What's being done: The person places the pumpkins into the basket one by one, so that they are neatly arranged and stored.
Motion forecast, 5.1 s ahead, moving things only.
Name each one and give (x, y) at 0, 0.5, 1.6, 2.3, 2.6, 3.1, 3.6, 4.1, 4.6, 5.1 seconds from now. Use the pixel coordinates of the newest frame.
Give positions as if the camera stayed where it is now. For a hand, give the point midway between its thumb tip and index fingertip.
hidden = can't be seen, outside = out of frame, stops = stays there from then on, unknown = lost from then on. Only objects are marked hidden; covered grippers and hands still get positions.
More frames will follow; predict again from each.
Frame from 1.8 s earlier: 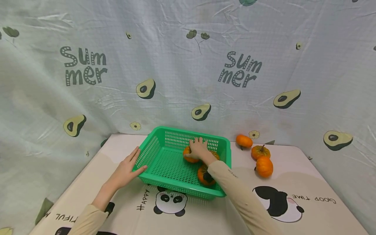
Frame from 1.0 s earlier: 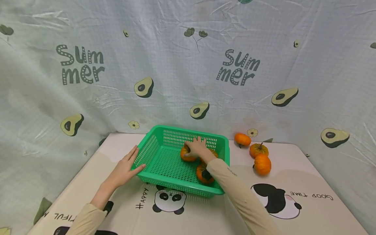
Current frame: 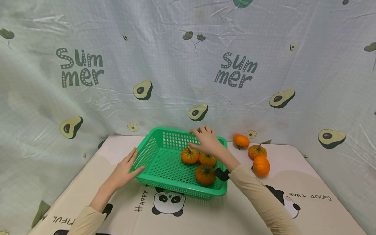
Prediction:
small orange pumpkin: (261, 166) (261, 166) hidden (258, 165) (258, 167) (259, 168) (258, 169) (258, 168) (255, 166) (248, 160)
right hand: (185, 139) (204, 150) (245, 162) (250, 167) (252, 166) (253, 166) (252, 168) (252, 168) (249, 163) (241, 158)

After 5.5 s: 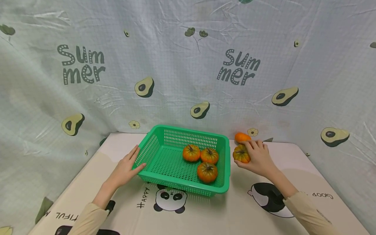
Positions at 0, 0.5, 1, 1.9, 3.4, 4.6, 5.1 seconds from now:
small orange pumpkin: (242, 154) (230, 148) (211, 139) (189, 142) (187, 160) (187, 168) (187, 169)
right hand: (235, 153) (221, 146) (202, 136) (181, 140) (180, 160) (181, 166) (181, 165)

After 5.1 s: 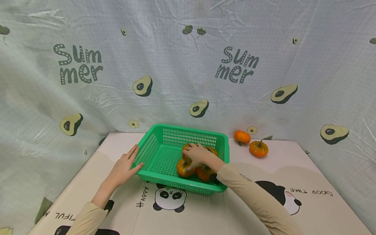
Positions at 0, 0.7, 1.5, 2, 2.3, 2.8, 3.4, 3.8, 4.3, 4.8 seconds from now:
right hand: (180, 164) (178, 160) (199, 158) (220, 157) (233, 156) (251, 146) (258, 141) (257, 141) (254, 145) (254, 146)

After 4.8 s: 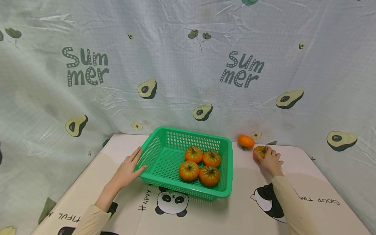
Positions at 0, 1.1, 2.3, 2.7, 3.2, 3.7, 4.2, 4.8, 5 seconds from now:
small orange pumpkin: (261, 154) (263, 156) (251, 153) (242, 147) (225, 138) (204, 130) (191, 132) (184, 135) (183, 137)
right hand: (258, 151) (260, 153) (245, 150) (236, 145) (219, 135) (197, 127) (184, 129) (178, 131) (176, 132)

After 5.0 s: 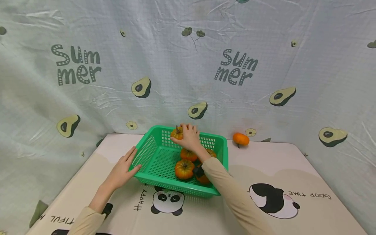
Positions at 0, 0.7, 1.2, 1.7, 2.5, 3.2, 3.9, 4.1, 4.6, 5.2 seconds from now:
small orange pumpkin: (179, 135) (173, 141) (172, 145) (171, 148) (171, 150) stops
right hand: (171, 131) (167, 138) (166, 141) (165, 144) (166, 145) (161, 128) (188, 141) (196, 142) (216, 147) (231, 145)

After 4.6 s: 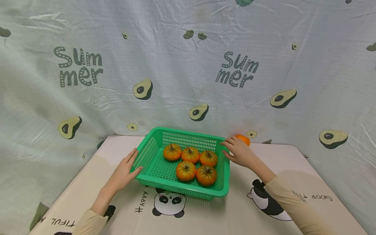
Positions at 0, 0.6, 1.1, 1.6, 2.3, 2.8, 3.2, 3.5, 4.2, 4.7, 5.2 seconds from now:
small orange pumpkin: (242, 140) (242, 140) (241, 141) (240, 140) (243, 141) (247, 146) (247, 148) (246, 148) (245, 149) (240, 147) (237, 146)
right hand: (217, 149) (232, 147) (239, 146) (237, 143) (239, 142) (241, 145) (239, 146) (240, 146) (238, 148) (234, 147) (229, 144)

